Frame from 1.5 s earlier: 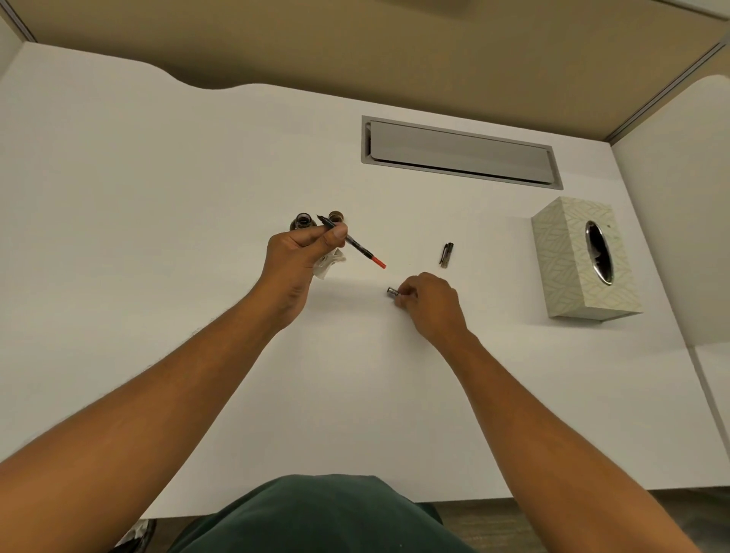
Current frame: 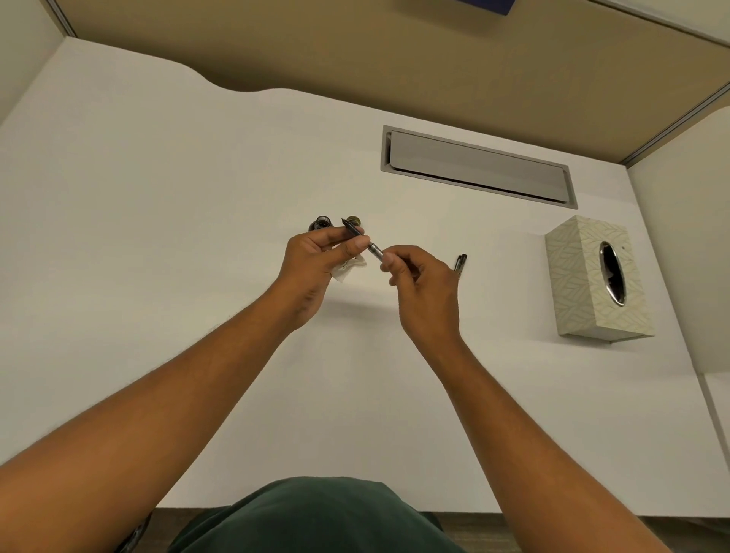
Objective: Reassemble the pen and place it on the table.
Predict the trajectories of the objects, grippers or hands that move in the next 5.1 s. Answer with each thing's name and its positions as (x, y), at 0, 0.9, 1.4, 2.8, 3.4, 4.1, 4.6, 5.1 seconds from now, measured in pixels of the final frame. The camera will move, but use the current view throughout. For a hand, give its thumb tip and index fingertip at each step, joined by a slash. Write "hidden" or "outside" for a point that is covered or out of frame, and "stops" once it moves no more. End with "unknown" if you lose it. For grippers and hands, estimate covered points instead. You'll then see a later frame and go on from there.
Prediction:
black pen nib section with ink converter: (356, 230) (355, 228) (352, 227) (362, 239) (373, 244) (381, 244) (384, 247) (406, 244)
silver pen barrel: (381, 255) (378, 252) (378, 252) (392, 262) (404, 272) (406, 267) (406, 272) (418, 265)
left hand: (362, 243)/(363, 236) (359, 238)/(362, 234) (356, 239)/(361, 235) (371, 249)/(373, 244) (384, 255)/(382, 249) (391, 254)/(390, 251) (393, 256)/(394, 254) (389, 262)/(394, 259)
right hand: (392, 255)/(384, 257) (391, 251)/(379, 266) (392, 251)/(384, 262) (405, 268)/(399, 273) (407, 285)/(414, 269) (409, 277)/(411, 272) (409, 281)/(407, 270) (422, 273)/(423, 267)

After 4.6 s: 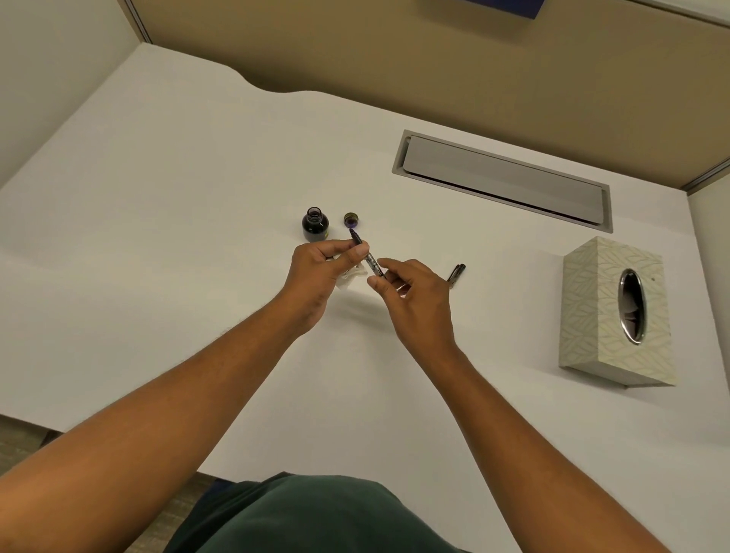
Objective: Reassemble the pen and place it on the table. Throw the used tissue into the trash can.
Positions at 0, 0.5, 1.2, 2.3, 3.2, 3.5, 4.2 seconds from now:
black pen nib section with ink converter: (358, 239) (389, 242) (403, 252) (406, 254) (406, 254) hidden hidden
silver pen barrel: (375, 267) (398, 264) (409, 270) (415, 283) (415, 283) (415, 283) hidden
crumpled white tissue: (350, 275) (350, 275) (363, 288) (323, 284) (44, 369) outside outside
left hand: (364, 249)/(366, 248) (366, 257)/(372, 255) (369, 276)/(374, 257) (326, 283)/(311, 265) outside outside outside
right hand: (376, 277)/(378, 266) (400, 274)/(404, 268) (411, 276)/(412, 280) (327, 288)/(324, 274) outside outside outside

